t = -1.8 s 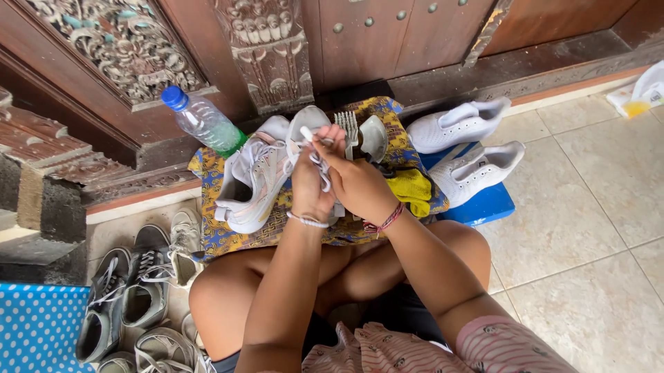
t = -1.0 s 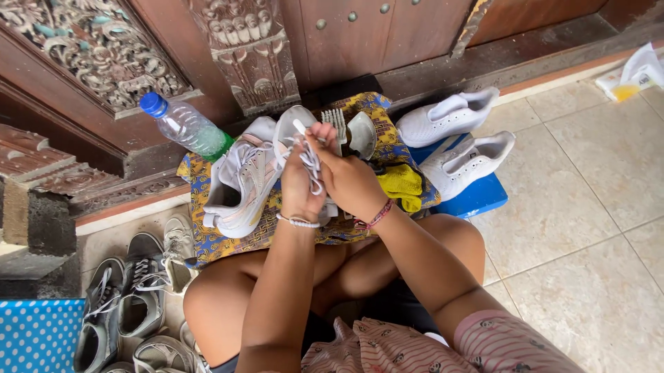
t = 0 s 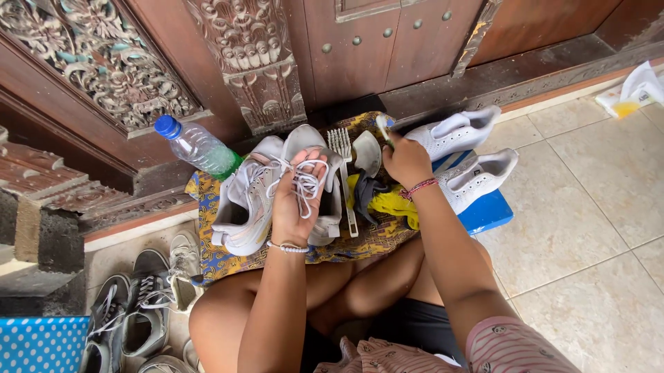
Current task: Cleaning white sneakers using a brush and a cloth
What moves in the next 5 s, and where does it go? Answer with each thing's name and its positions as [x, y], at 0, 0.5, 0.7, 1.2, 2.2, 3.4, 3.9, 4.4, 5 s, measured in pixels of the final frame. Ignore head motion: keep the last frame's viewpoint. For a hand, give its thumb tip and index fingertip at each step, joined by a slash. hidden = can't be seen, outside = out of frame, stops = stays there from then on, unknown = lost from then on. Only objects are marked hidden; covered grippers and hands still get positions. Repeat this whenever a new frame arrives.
white shoelace: [304, 182] [303, 179] [303, 180] [308, 204] hidden hidden [249, 129] [291, 154] [292, 189]
white and green toothbrush: [386, 134] [374, 152] stops
yellow and grey cloth: [386, 202] [364, 189] [360, 192] [289, 192] [287, 170] [281, 155] [287, 178] [296, 171] [315, 167]
left hand: [294, 169]/[305, 153] [294, 168]/[307, 155] [292, 167]/[306, 155] [288, 169]/[304, 160] [281, 165]/[300, 151] [266, 145]/[292, 122] [256, 125]/[281, 137] [294, 140]/[317, 139] [260, 145]/[284, 156]
right hand: [384, 150]/[388, 141] [378, 205]/[379, 186] [383, 207]/[380, 187] [341, 181]/[345, 173] [287, 176]/[296, 169] [299, 165]/[299, 150] [303, 182]/[309, 172] [314, 179]/[313, 167] [342, 160]/[338, 149]

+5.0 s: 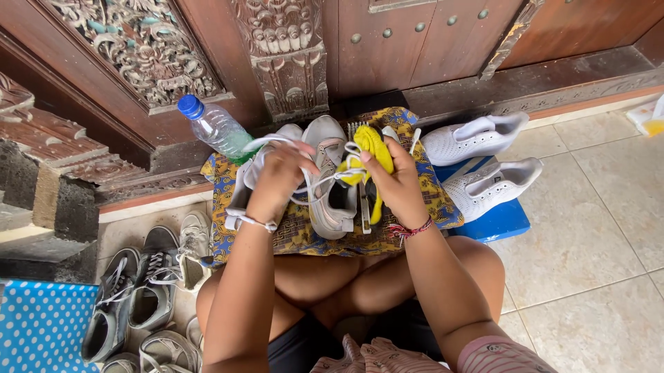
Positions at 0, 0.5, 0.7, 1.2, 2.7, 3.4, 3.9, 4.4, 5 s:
white shoelace: [311, 180] [307, 177] [305, 176] [300, 173] [319, 182] [330, 175] [297, 163] [325, 188] [295, 157]
yellow and grey cloth: [368, 161] [324, 168] [326, 167] [353, 166] [360, 166] [371, 160] [383, 161] [342, 149] [318, 197]
left hand: [283, 133]/[306, 146] [330, 182]/[328, 194] [325, 179]/[326, 194] [244, 150]/[262, 166] [307, 182]/[317, 185] [338, 188]/[329, 154] [263, 163]/[281, 182] [308, 161]/[329, 149] [271, 153]/[284, 132]
right hand: [365, 155]/[362, 144] [322, 175]/[312, 161] [317, 170]/[317, 162] [351, 156]/[340, 153] [353, 168]/[343, 155] [359, 157]/[355, 149] [374, 154]/[373, 151] [337, 158]/[331, 148] [329, 212]/[317, 203]

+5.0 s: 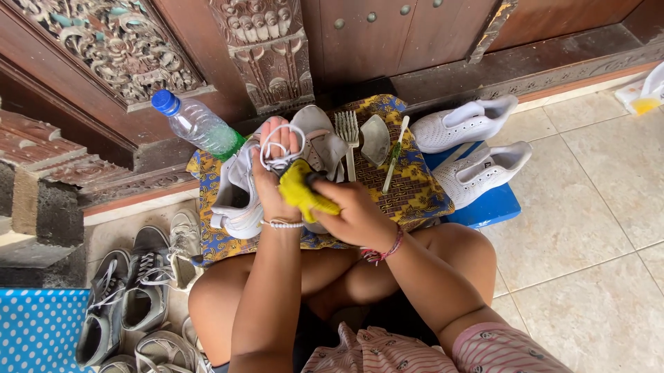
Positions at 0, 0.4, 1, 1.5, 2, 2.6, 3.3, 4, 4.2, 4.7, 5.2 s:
white shoelace: [280, 150] [290, 153] [304, 158] [319, 163] [306, 179] [276, 147] [275, 155] [287, 178] [310, 173] [243, 175] [269, 167]
yellow and grey cloth: [303, 191] [302, 140] [315, 133] [325, 135] [310, 143] [313, 146] [315, 175] [335, 174] [337, 167] [356, 162] [328, 153]
left hand: [254, 147]/[267, 125] [267, 159]/[293, 131] [313, 162]/[335, 147] [319, 171]/[328, 171] [317, 177]/[321, 181] [304, 146]/[307, 152] [250, 136]/[269, 143] [210, 150]/[227, 155] [327, 191]/[313, 174] [196, 174]/[221, 193] [242, 152]/[258, 164]
right hand: [315, 206]/[302, 197] [291, 180]/[293, 160] [310, 131]/[316, 132] [316, 120]/[316, 128] [310, 150]/[300, 153] [298, 145]/[295, 143] [291, 171]/[306, 177] [329, 169]/[336, 165] [323, 164]/[326, 164] [345, 157]/[352, 159] [340, 127]/[315, 141]

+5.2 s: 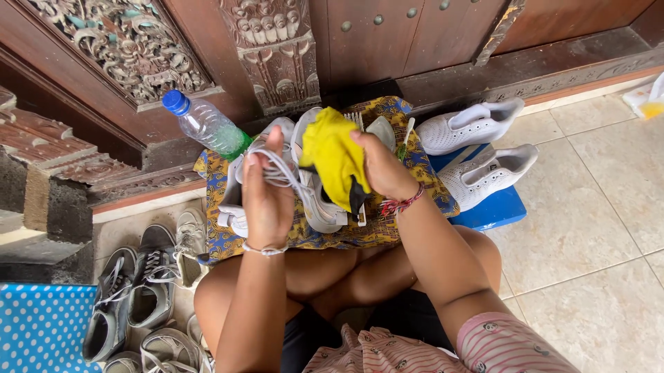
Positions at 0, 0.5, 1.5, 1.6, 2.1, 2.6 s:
white shoelace: [277, 169] [271, 166] [301, 142] [297, 141] [293, 168] [322, 170]
yellow and grey cloth: [335, 155] [319, 153] [319, 167] [316, 167] [330, 182] [344, 173]
left hand: [251, 154]/[266, 166] [257, 157]/[259, 154] [301, 140]/[320, 134] [299, 141]/[319, 142] [224, 143]/[238, 146] [315, 175]/[319, 192]
right hand: [347, 130]/[322, 144] [326, 147]/[317, 144] [306, 164]/[308, 162] [311, 161]/[305, 167] [325, 168]/[318, 169] [347, 154]/[339, 159]

